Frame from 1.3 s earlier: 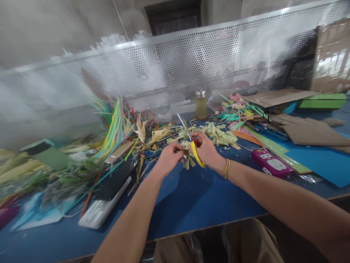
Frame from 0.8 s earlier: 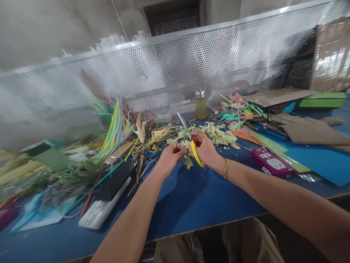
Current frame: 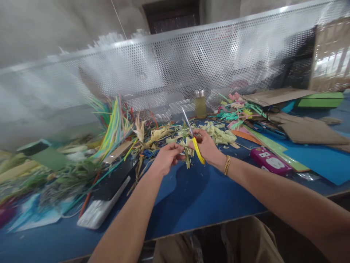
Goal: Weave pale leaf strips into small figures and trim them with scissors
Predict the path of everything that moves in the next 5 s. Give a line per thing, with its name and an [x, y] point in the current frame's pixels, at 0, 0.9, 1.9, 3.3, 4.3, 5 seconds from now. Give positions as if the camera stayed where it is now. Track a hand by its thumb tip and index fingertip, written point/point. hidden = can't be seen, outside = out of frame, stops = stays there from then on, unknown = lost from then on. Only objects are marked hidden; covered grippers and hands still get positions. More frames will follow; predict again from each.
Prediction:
scissors with yellow and red handles: [194, 139] [197, 133] [193, 148] [192, 146] [211, 122] [195, 136]
pale woven leaf strip figure: [188, 152] [182, 143] [179, 145] [180, 145] [189, 139] [182, 144]
left hand: [186, 149]/[181, 150] [172, 141]/[172, 140] [171, 141]/[170, 139] [173, 142]/[172, 142] [175, 147]/[169, 139] [180, 140]/[175, 141]
right hand: [188, 144]/[192, 135] [190, 137]/[190, 136] [185, 153]/[190, 155] [183, 147]/[190, 154] [202, 127]/[206, 121] [188, 142]/[190, 136]

